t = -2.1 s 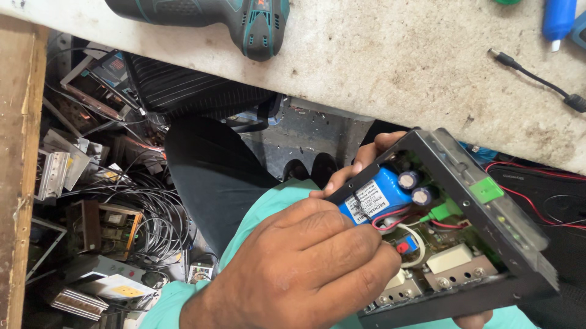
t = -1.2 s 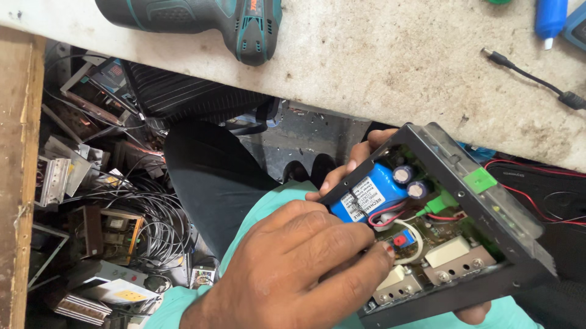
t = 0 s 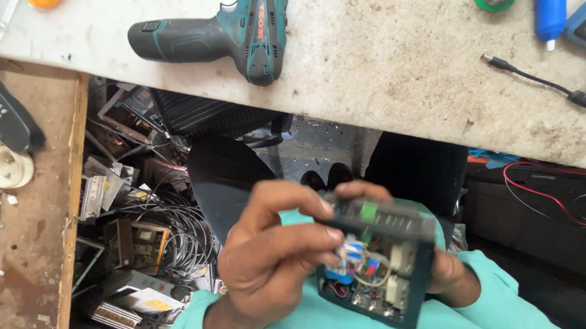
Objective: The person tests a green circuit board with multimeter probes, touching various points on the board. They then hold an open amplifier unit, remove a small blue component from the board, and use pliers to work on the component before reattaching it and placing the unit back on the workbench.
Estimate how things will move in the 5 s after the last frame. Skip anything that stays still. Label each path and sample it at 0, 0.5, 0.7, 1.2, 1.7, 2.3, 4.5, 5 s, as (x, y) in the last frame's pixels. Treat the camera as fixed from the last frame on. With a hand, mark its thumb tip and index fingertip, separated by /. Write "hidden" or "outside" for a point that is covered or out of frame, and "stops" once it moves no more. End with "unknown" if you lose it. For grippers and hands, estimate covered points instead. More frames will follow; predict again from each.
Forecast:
small blue component with metal legs: (351, 249) (350, 215) (359, 219) (374, 220) (370, 224) (387, 230) hidden hidden
left hand: (327, 246)/(326, 231) (333, 215)/(336, 206) (340, 220)/(341, 211) (355, 223)/(355, 212) (357, 224)/(355, 216) (371, 231)/(367, 224) unknown
right hand: (443, 260)/(341, 186) (395, 220)/(399, 198) (386, 227)/(390, 204) (390, 218)/(398, 203) (407, 216)/(415, 206) (404, 229)/(409, 213) unknown

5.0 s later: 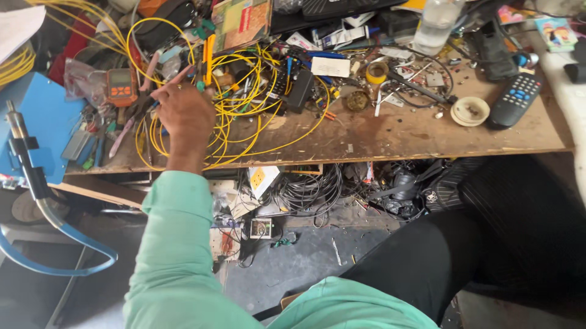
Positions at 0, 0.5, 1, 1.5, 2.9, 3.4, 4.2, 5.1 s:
green-handled needle-nose pliers: (246, 150) (319, 230) outside outside outside outside outside outside
left hand: (197, 91)/(171, 83) (325, 146)/(312, 135) outside outside outside outside outside outside

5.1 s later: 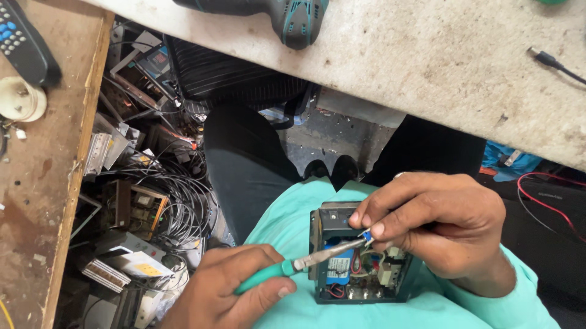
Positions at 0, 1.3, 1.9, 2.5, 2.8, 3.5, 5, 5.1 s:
open black amplifier unit: (361, 254) (352, 247) (378, 259) (386, 228) (432, 209) (445, 222) (457, 228) (458, 229)
small blue component with metal legs: (367, 236) (357, 222) (349, 226) (366, 239) (388, 243) (422, 239) (438, 241) (437, 241)
left hand: (290, 290)/(285, 279) (59, 234)/(0, 229) (350, 236)/(351, 209) (365, 259)/(353, 223) (388, 265)/(376, 231) (399, 254)/(412, 236) (403, 279)/(434, 250) (405, 279)/(436, 249)
right hand: (379, 233)/(381, 227) (370, 228)/(370, 206) (464, 189)/(372, 170) (482, 180)/(361, 151) (576, 176)/(427, 114) outside/(413, 118) outside/(422, 121) outside/(422, 120)

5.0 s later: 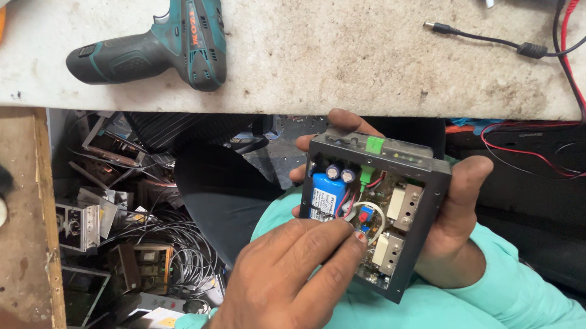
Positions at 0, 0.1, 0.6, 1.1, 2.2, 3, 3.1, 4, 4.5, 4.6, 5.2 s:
open black amplifier unit: (375, 215) (376, 215) (372, 212) (377, 214) (393, 223) (390, 221) (389, 218) (388, 212) (353, 244) (345, 252) (338, 245)
small blue component with metal legs: (363, 231) (362, 232) (358, 230) hidden hidden hidden hidden hidden (330, 249) (324, 243) (335, 240)
left hand: (343, 275)/(356, 242) (344, 274)/(358, 241) (345, 272)/(357, 235) (349, 273)/(358, 242) (349, 273)/(359, 247) (348, 263)/(358, 241) (350, 261)/(360, 239) (344, 260)/(357, 239) (316, 254)/(310, 241) (310, 248)/(309, 235) (316, 246)/(320, 231)
right hand: (493, 163)/(334, 121) (495, 165)/(333, 119) (490, 165)/(332, 120) (493, 200)/(336, 131) (391, 140)/(350, 138) (385, 138)/(340, 137) (386, 137)/(343, 137) (429, 161)/(354, 110) (399, 174)/(314, 174) (380, 193)/(314, 188) (350, 238)/(344, 225)

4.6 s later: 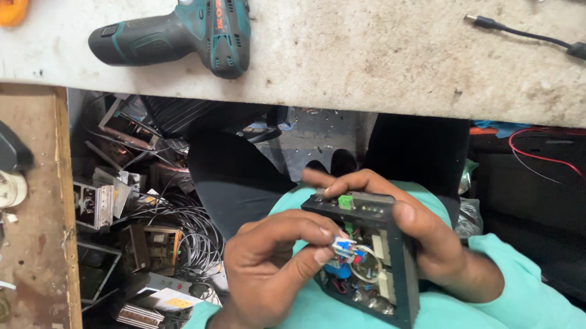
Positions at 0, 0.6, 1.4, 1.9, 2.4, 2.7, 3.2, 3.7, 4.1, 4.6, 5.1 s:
open black amplifier unit: (363, 256) (355, 246) (355, 246) (355, 246) (345, 233) (356, 218) (375, 223) (386, 187) (406, 153) (453, 161) (450, 166)
small blue component with metal legs: (343, 246) (353, 243) (366, 242) (368, 240) (354, 243) (348, 248) (338, 205) (338, 110) hidden hidden hidden
left hand: (328, 249)/(329, 236) (334, 247)/(339, 232) (352, 251)/(350, 234) (349, 247)/(352, 232) (338, 249)/(340, 234) (337, 271)/(333, 249) (328, 210)/(322, 195) (293, 137)/(280, 121) unknown
right hand: (409, 200)/(335, 188) (370, 242)/(365, 229) (378, 233)/(374, 230) (393, 227)/(379, 226) (378, 232)/(340, 159) (406, 183)/(344, 143) (445, 185)/(362, 139) (557, 195)/(381, 123) (553, 215)/(440, 157) (546, 233)/(479, 163) (577, 276)/(490, 181)

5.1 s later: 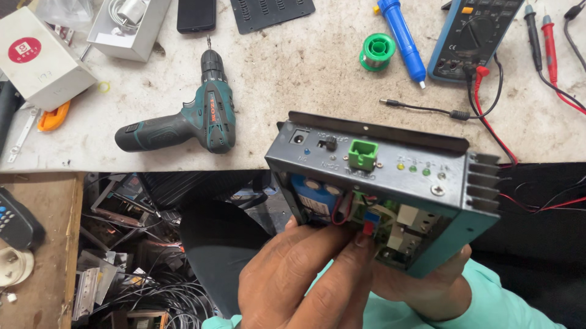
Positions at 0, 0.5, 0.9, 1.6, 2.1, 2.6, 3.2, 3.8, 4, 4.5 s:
open black amplifier unit: (383, 190) (381, 193) (378, 190) (380, 187) (362, 185) (356, 187) (349, 180) (364, 179) stops
left hand: (373, 255)/(364, 237) (364, 252)/(355, 238) (361, 259)/(352, 234) (364, 247)/(358, 228) (353, 249)/(346, 215) (338, 251)/(343, 216) (335, 228)/(335, 206) (329, 224)/(336, 203) (328, 228)/(336, 208) (339, 250)/(340, 207)
right hand: (471, 249)/(401, 193) (464, 258)/(416, 203) (465, 257)/(412, 202) (456, 256)/(403, 200) (445, 245)/(376, 193) (434, 243)/(371, 196) (424, 222)/(359, 188) (445, 231)/(379, 183) (445, 231)/(377, 179) (444, 233)/(383, 189)

